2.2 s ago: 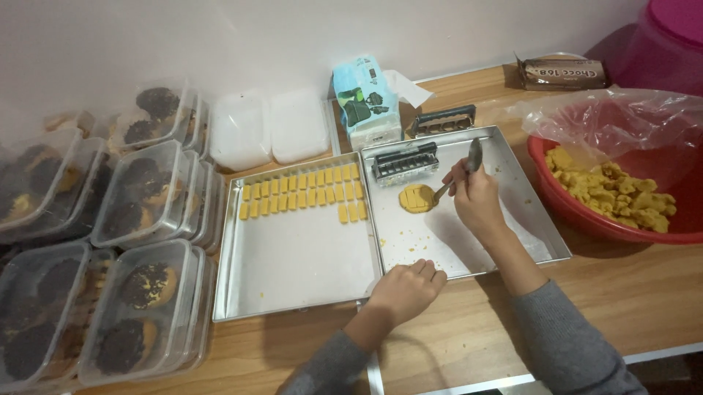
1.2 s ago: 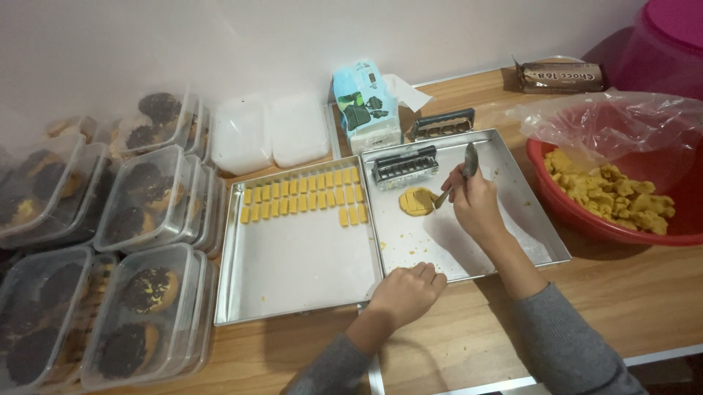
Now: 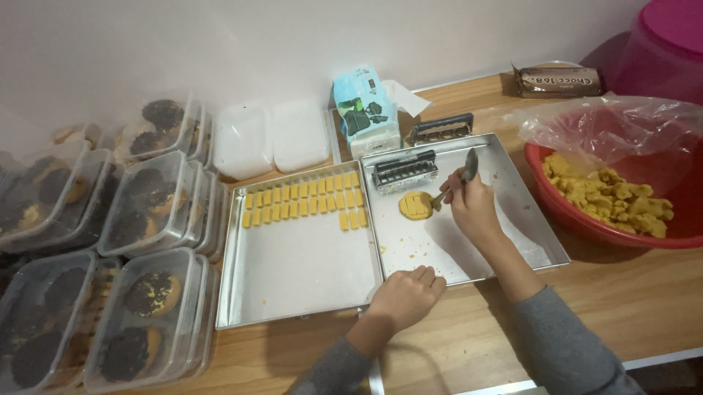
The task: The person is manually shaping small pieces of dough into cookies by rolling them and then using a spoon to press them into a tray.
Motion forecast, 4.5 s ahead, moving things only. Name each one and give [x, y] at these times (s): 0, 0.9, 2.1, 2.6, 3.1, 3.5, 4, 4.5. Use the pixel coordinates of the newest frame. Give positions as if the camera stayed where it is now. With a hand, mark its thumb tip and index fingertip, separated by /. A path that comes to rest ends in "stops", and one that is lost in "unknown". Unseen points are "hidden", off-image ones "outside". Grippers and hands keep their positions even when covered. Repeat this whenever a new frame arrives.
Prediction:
right hand: [453, 176]/[450, 185] [451, 186]/[446, 182] [452, 178]/[451, 183] [454, 177]/[452, 183] [449, 182]/[444, 183] [449, 183]/[439, 180] [449, 169]/[445, 180] [437, 176]/[436, 181]

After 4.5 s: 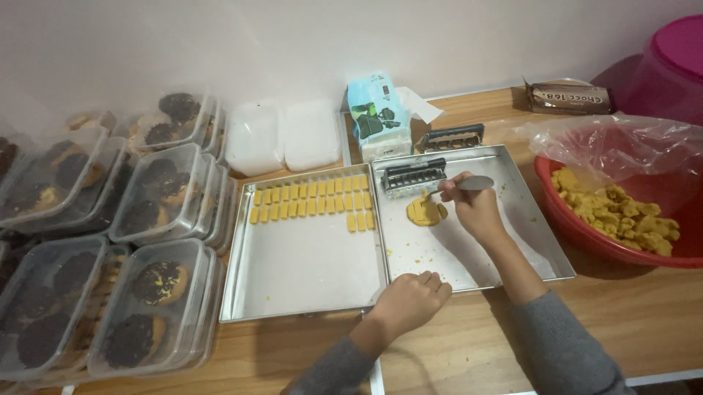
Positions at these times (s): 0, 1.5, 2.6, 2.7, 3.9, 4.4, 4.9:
metal spoon: [454, 189] [448, 190] [436, 198] [439, 196] [441, 205] [444, 201] [450, 197]
right hand: [448, 184]/[447, 188] [440, 187]/[435, 193] [428, 196]/[423, 202] [431, 194]/[422, 201] [430, 203]/[423, 210] [435, 197]/[429, 210] [441, 197]/[437, 210]

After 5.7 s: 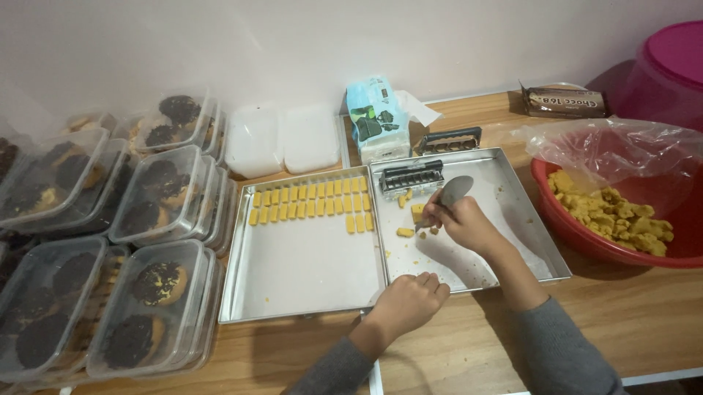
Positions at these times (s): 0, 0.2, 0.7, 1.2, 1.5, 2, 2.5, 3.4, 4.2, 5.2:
metal spoon: [439, 205] [446, 202] [450, 201] [457, 196] [462, 195] [463, 196] [463, 197] [467, 194] stops
right hand: [432, 206]/[427, 214] [437, 203]/[434, 211] [440, 202]/[436, 212] [448, 198]/[445, 206] [453, 196]/[449, 208] [454, 194]/[448, 208] [455, 196]/[448, 209] [461, 190]/[454, 207] [457, 192]/[452, 204] [458, 188]/[451, 198]

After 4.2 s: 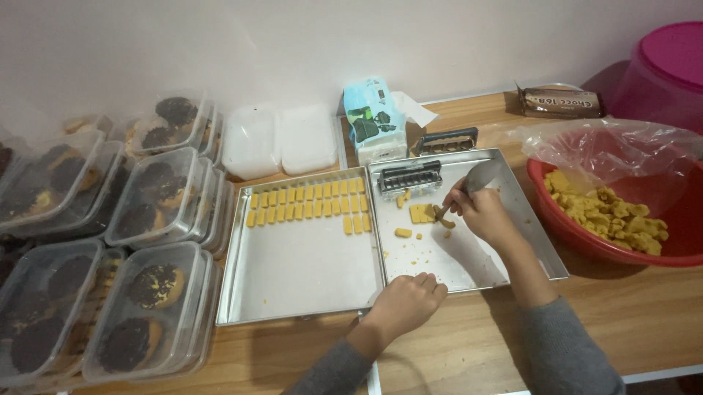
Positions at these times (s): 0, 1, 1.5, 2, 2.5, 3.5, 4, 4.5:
metal spoon: [461, 194] [462, 190] [463, 190] [464, 190] [466, 191] [479, 187] [470, 257] [456, 298]
left hand: [424, 293]/[430, 295] [423, 292]/[428, 297] [424, 292]/[428, 297] [425, 293]/[429, 297] [426, 293]/[429, 297] [424, 292]/[428, 295] [435, 294]/[437, 291] [416, 253]/[434, 236]
right hand: [454, 192]/[449, 204] [455, 188]/[448, 198] [460, 186]/[451, 200] [457, 186]/[448, 197] [458, 188]/[451, 200] [473, 181]/[472, 183] [445, 296]/[459, 246] [442, 296]/[449, 290]

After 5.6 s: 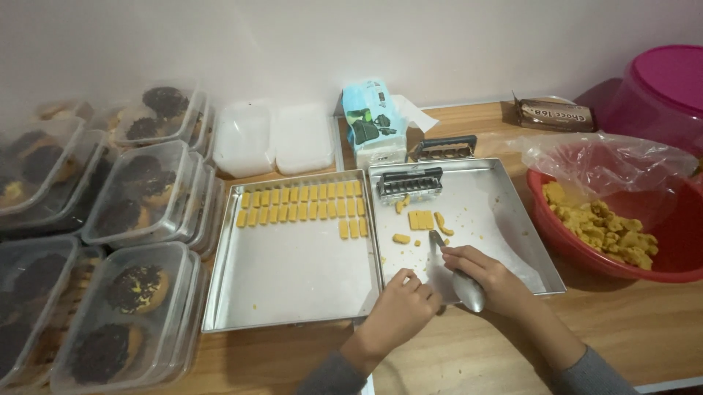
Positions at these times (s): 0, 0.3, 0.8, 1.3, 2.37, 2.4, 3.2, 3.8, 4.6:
metal spoon: [454, 270] [453, 269] [456, 264] [454, 267] [456, 259] [456, 259] [450, 267] [430, 300] [414, 293]
small rectangular yellow dough piece: [429, 221] [429, 221] [429, 221] [429, 221] [431, 218] [431, 218] [423, 215] [411, 272] hidden
left hand: [435, 298]/[429, 302] [432, 298]/[428, 306] [422, 297]/[425, 306] [430, 299]/[427, 306] [424, 298]/[427, 305] [423, 298]/[427, 305] [419, 268]/[427, 264] [409, 256]/[411, 250] [409, 273]/[415, 258]
right hand: [447, 300]/[443, 265] [447, 294]/[444, 263] [447, 289]/[445, 253] [445, 296]/[442, 263] [447, 295]/[442, 246] [446, 299]/[442, 245] [439, 308]/[435, 248] [433, 301]/[426, 286] [438, 300]/[419, 289]

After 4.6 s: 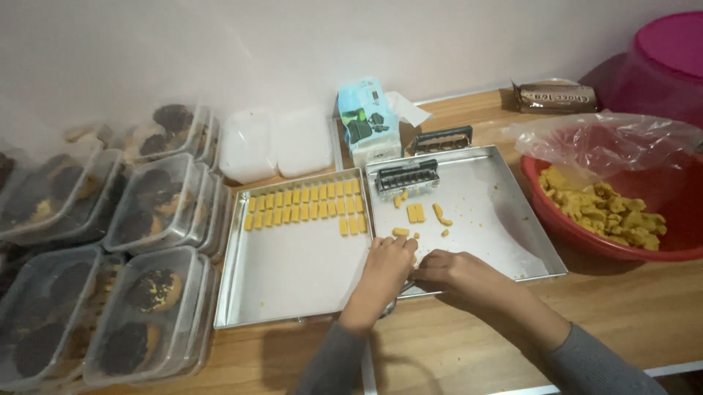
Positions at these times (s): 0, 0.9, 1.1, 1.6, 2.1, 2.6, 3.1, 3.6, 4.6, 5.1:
metal spoon: [409, 285] [451, 213] [447, 228] [442, 237] [450, 230] [450, 234] [439, 243] [445, 241] [447, 240] [444, 234]
small rectangular yellow dough piece: hidden [389, 232] [395, 234] [410, 244] [416, 242] [415, 244] [408, 233] [405, 234] [412, 248] [415, 247]
left hand: [407, 266]/[412, 252] [398, 237]/[390, 223] [404, 242]/[390, 220] [418, 255]/[402, 219] [417, 255]/[407, 225] [410, 245]/[405, 227] [411, 244]/[403, 219] [399, 234]/[398, 218] [414, 245]/[407, 230] [416, 240]/[411, 232]
right hand: [432, 291]/[413, 281] [445, 218]/[432, 221] [429, 234]/[429, 234] [417, 253]/[419, 241] [424, 239]/[424, 238] [428, 234]/[423, 232] [421, 243]/[409, 254] [429, 240]/[413, 235] [414, 260]/[417, 236] [417, 257]/[419, 243]

